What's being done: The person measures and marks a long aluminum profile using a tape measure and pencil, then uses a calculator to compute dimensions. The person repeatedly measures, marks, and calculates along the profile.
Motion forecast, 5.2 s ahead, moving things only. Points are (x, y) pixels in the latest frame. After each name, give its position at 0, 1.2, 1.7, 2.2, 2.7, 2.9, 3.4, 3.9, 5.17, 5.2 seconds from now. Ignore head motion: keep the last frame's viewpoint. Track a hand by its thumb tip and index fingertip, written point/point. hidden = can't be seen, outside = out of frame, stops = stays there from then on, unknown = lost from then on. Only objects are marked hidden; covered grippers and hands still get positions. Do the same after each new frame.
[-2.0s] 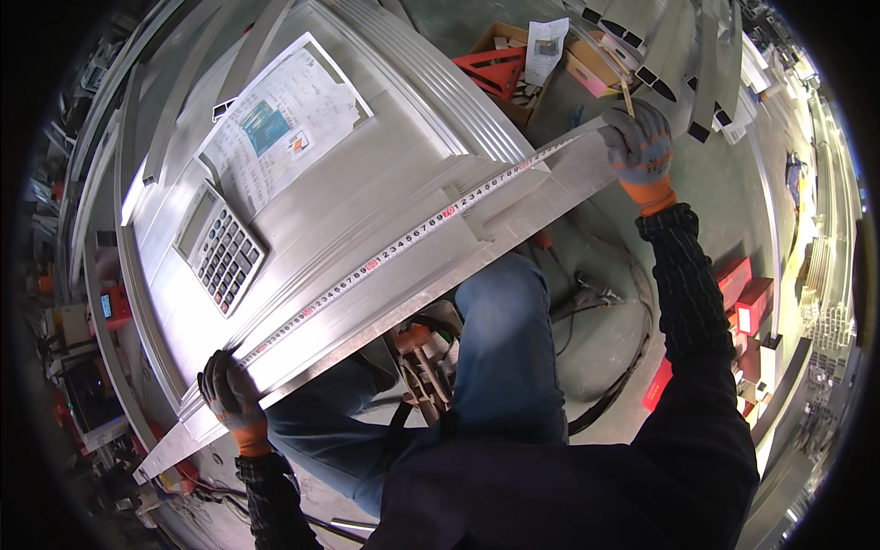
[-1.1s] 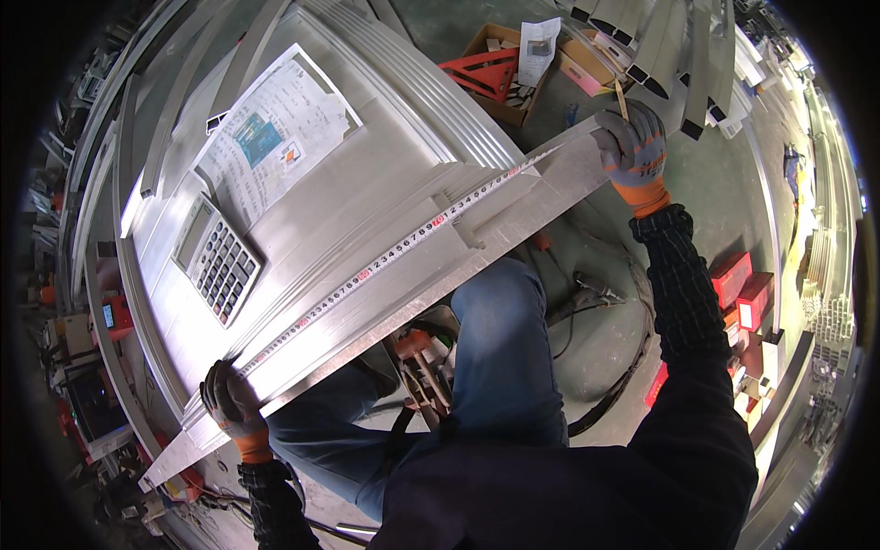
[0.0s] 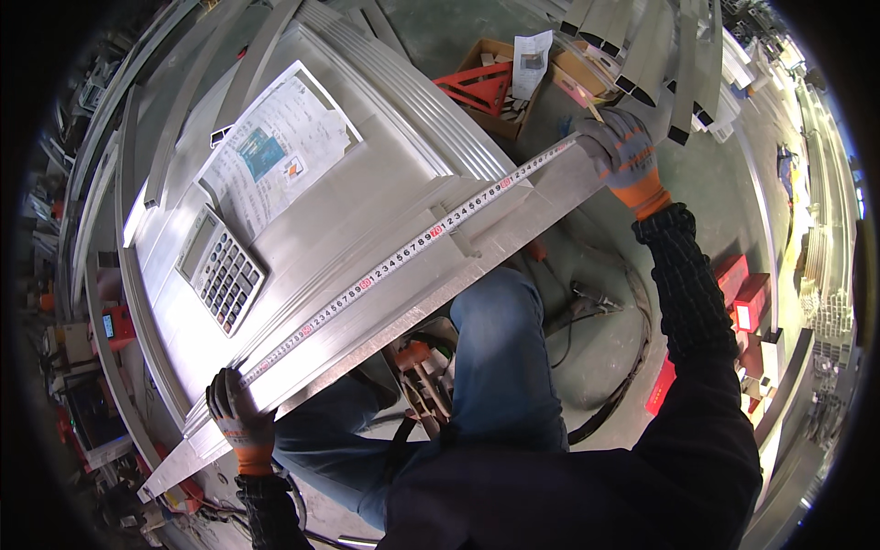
wooden pencil: (595, 113) (536, 98) (437, 160) (384, 210) (409, 173) (412, 165) hidden hidden (409, 194) (410, 192)
white measuring tape: (401, 257) (386, 248) (298, 311) (262, 351) (257, 336) (290, 266) (269, 199) (221, 135) (255, 354) (256, 352)
flat aluminum profile: (360, 311) (400, 268) (314, 330) (275, 367) (273, 353) (306, 284) (302, 218) (260, 142) (268, 369) (269, 367)
welding torch with black sleeved hose: hidden hidden (267, 476) (267, 476) (267, 476) (267, 476) (267, 476) (347, 433) (270, 477) (270, 477)
left hand: (272, 398)/(232, 371) (286, 378)/(239, 353) (306, 367)/(252, 329) (207, 407)/(186, 409) (198, 414)/(203, 409) (196, 431)/(191, 426) (387, 449)/(397, 447) (382, 415)/(387, 418) (200, 424)/(194, 421) (201, 422)/(196, 419)
right hand: (588, 148)/(581, 131) (553, 131)/(547, 107) (444, 219)/(425, 191) (399, 250)/(385, 230) (428, 216)/(408, 193) (429, 204)/(411, 176) (405, 195)/(407, 159) (453, 172)/(449, 133) (428, 241)/(409, 211) (426, 240)/(405, 208)

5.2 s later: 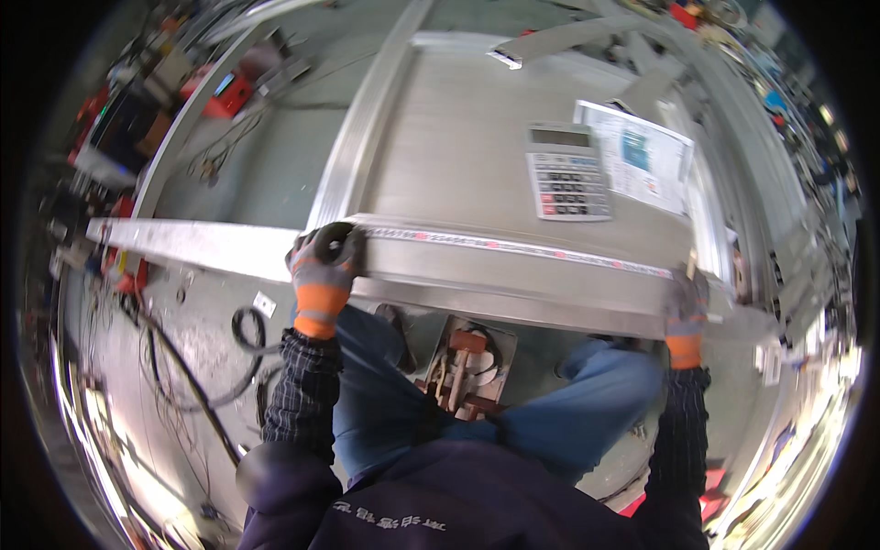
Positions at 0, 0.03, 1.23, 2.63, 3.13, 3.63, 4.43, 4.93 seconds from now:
wooden pencil: (690, 267) (691, 266) (504, 252) (469, 279) (469, 287) (467, 286) (467, 287) (477, 288)
flat aluminum profile: (525, 269) (524, 268) (542, 275) (547, 288) stops
left hand: (356, 235)/(347, 225) (356, 235)/(349, 227) (374, 233)/(368, 224) (370, 243)/(372, 227) stops
right hand: (673, 298)/(681, 274) (670, 296)/(681, 271) (499, 268)/(487, 242) (457, 277)/(452, 264) (457, 286)/(454, 272) (451, 287)/(450, 271) (453, 286)/(451, 273) (461, 285)/(459, 274)

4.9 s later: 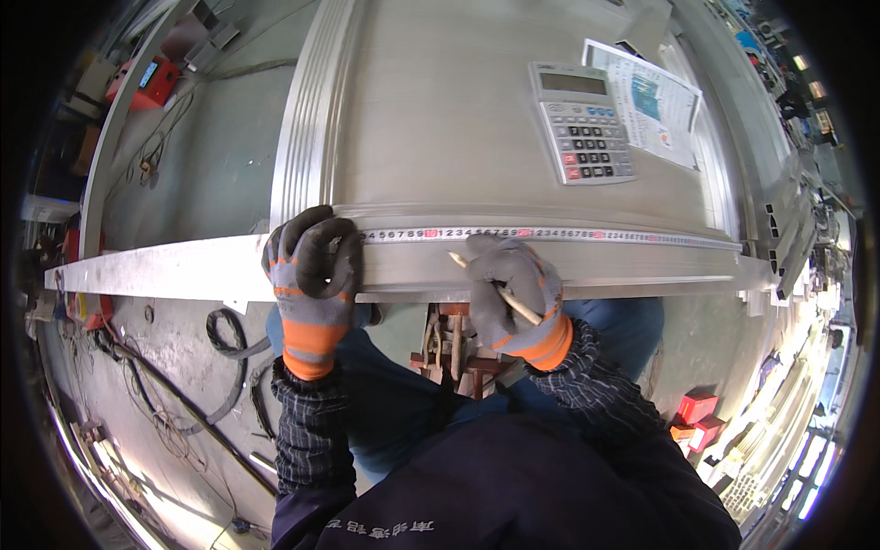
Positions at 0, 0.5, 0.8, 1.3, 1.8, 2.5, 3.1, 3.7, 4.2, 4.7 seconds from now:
wooden pencil: (498, 289) (607, 195) (588, 184) (578, 187) (629, 167) (584, 173) (607, 178) (645, 179) (629, 190) (612, 193)
white measuring tape: (538, 234) (572, 229) (568, 229) (560, 230) (566, 229) (566, 230) (565, 230) (568, 231) (559, 228) (556, 228)
left hand: (343, 247)/(341, 228) (336, 240)/(334, 224) (335, 241)/(333, 226) (335, 247)/(333, 230) (333, 247)/(333, 229) (335, 245)/(335, 227) (332, 245)/(333, 228) (331, 245)/(333, 226) (323, 243)/(324, 224) (325, 245)/(323, 226)
right hand: (473, 284)/(474, 276) (587, 205)/(587, 176) (577, 191)/(580, 164) (559, 208)/(559, 177) (611, 174)/(615, 137) (571, 188)/(565, 157) (596, 191)/(592, 166) (631, 172)/(625, 162) (621, 186)/(621, 170) (602, 204)/(600, 173)

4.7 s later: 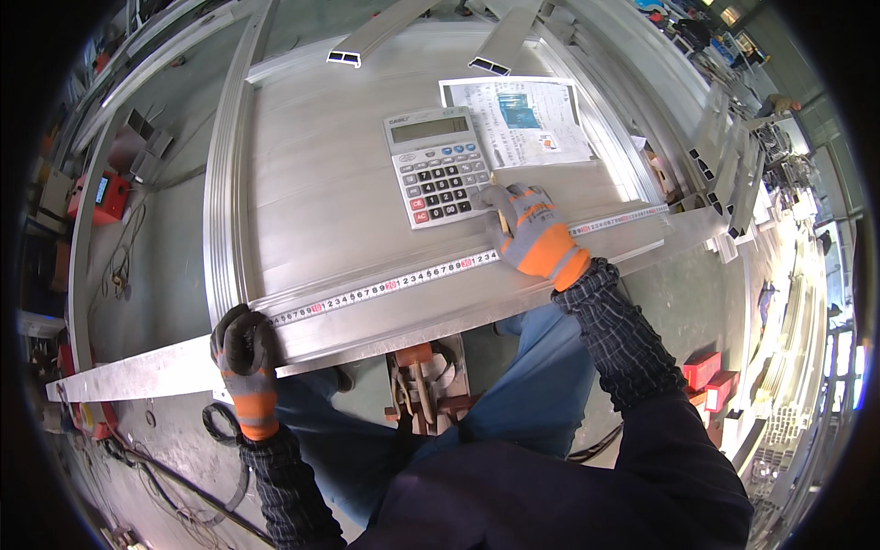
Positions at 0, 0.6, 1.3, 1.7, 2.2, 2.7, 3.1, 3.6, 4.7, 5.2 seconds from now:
wooden pencil: (500, 213) (494, 215) (476, 208) (479, 210) (509, 210) (508, 207) (459, 209) (475, 195) (483, 181) (526, 189)
white measuring tape: (454, 265) (449, 267) (468, 254) (454, 256) (452, 264) stops
right hand: (494, 228)/(483, 199) (484, 230)/(480, 193) (473, 236)/(474, 193) (476, 231)/(473, 188) (502, 215)/(493, 190) (491, 214)/(487, 188) (454, 213)/(441, 195) (470, 202)/(461, 188) (470, 189)/(476, 165) (510, 197)/(505, 185)

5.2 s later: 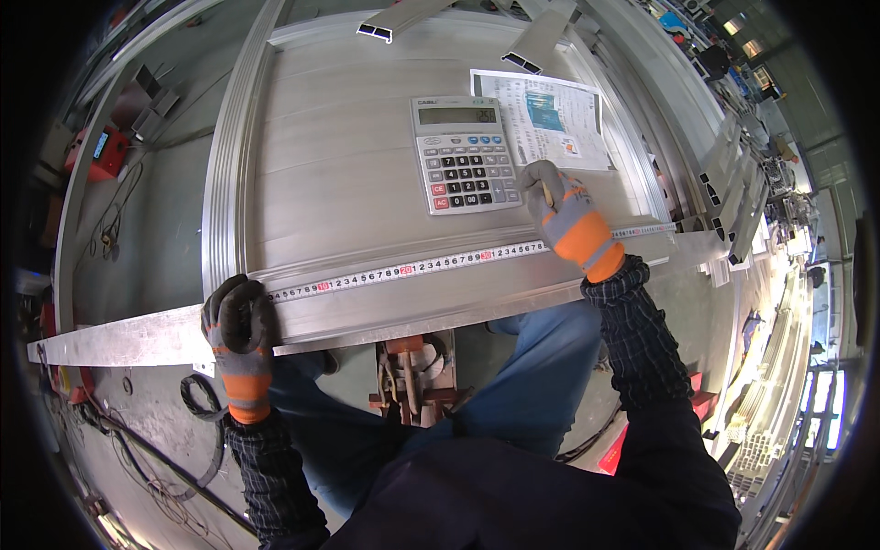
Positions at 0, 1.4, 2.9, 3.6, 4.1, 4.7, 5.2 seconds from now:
wooden pencil: (546, 190) (526, 210) (463, 188) (438, 187) (425, 185) (422, 186) (497, 188)
white measuring tape: (469, 258) (472, 260) (448, 258) (487, 243) (468, 240) (457, 240) (439, 268)
left hand: (256, 309)/(253, 287) (256, 309)/(251, 288) (245, 302)/(241, 287) (235, 298)/(226, 280) (225, 299)/(217, 283) (220, 298)/(211, 279) (244, 309)/(237, 293)
right hand: (530, 196)/(526, 183) (511, 210)/(508, 200) (445, 218)/(460, 170) (426, 216)/(443, 172) (419, 205)/(429, 174) (419, 203)/(427, 175) (472, 188)/(480, 158)

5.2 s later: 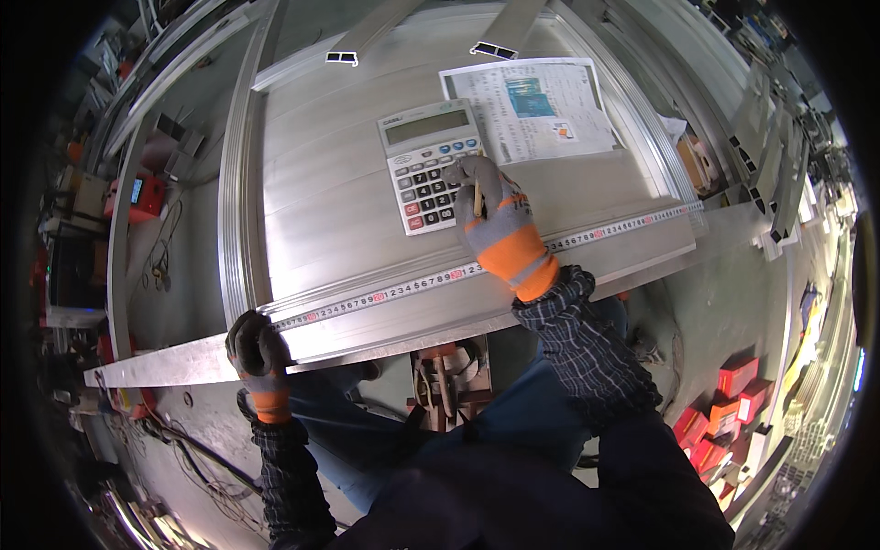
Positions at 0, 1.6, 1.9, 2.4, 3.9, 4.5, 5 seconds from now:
wooden pencil: (478, 194) (505, 203) (495, 191) (463, 170) (534, 187) (511, 187) (494, 203)
white measuring tape: (447, 276) (459, 275) stops
right hand: (452, 197)/(455, 165) (497, 215)/(480, 194) (487, 207)/(471, 180) (457, 181)/(450, 161) (518, 194)/(508, 173) (499, 205)/(488, 163) (493, 202)/(480, 187)

